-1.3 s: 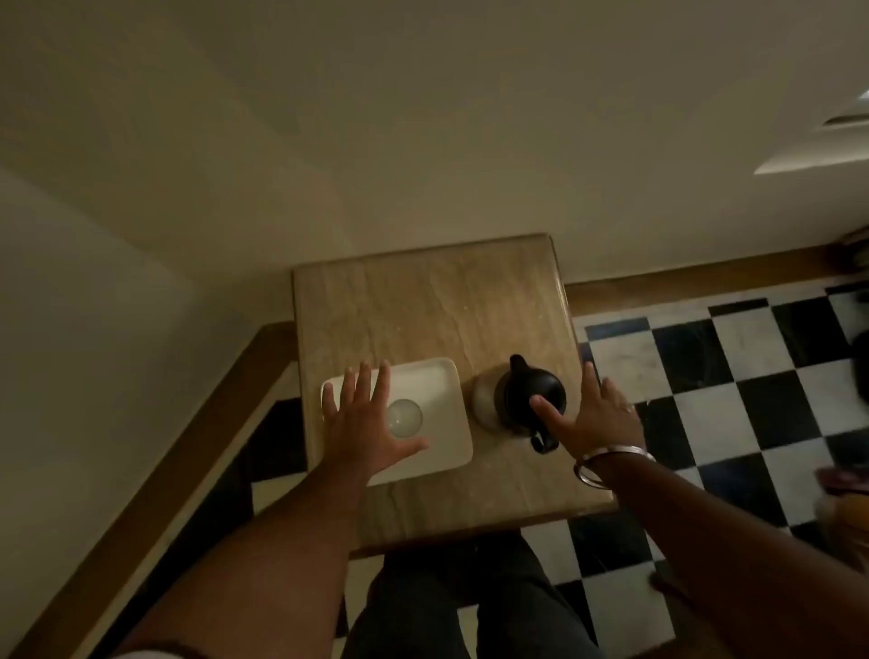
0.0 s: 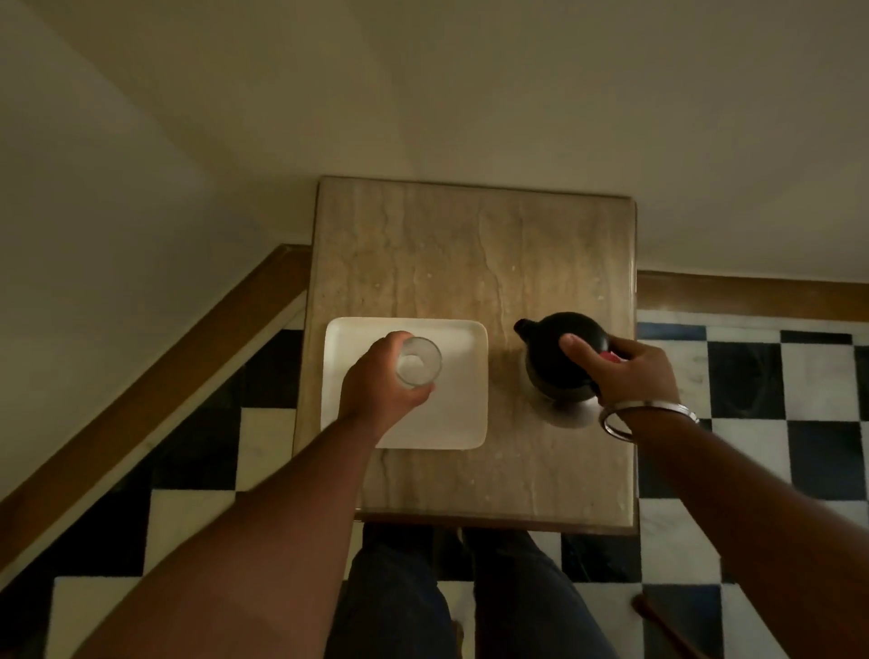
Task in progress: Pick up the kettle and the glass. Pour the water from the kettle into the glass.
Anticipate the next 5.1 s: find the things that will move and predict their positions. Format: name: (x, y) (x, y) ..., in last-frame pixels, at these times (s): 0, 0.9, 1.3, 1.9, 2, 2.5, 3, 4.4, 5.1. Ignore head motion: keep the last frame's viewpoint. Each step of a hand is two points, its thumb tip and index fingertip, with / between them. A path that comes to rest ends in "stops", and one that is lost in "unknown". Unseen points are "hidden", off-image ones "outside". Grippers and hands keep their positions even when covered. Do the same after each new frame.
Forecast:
clear drinking glass: (417, 363) (510, 355) (646, 367) (619, 473) (609, 463) (586, 449) (593, 457) (601, 453) (446, 423)
steel kettle with black lid: (563, 359) hidden hidden hidden hidden hidden hidden hidden (755, 480)
left hand: (440, 386)/(410, 338) (556, 428)/(500, 288) (762, 506)/(601, 206) (747, 588)/(591, 298) (728, 572)/(570, 300) (695, 534)/(560, 292) (704, 543)/(571, 296) (752, 570)/(575, 308) (500, 487)/(423, 367)

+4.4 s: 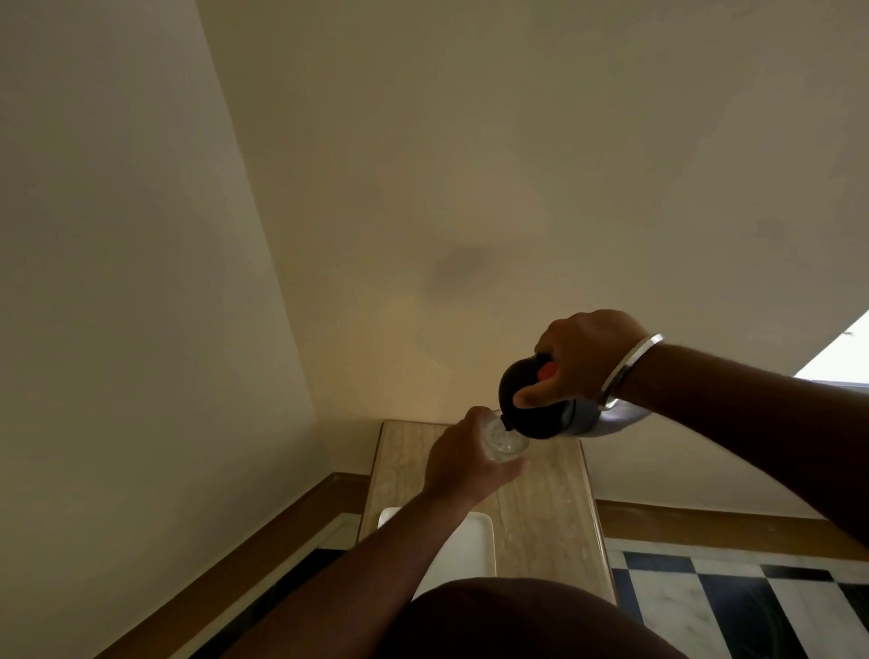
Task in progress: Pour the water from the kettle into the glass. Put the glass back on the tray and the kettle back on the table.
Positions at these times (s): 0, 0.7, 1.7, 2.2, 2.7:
clear drinking glass: (502, 436) (472, 485) (446, 550) stops
steel kettle with black lid: (568, 401) (572, 487) (551, 542) stops
left hand: (533, 458)/(497, 415) (494, 511)/(462, 466) (463, 568)/(439, 532) (458, 564)/(436, 531) (464, 567)/(429, 519)
right hand: (512, 397)/(549, 366) (583, 433)/(596, 464) (586, 537)/(584, 550) (583, 548)/(572, 553) (579, 544)/(570, 553)

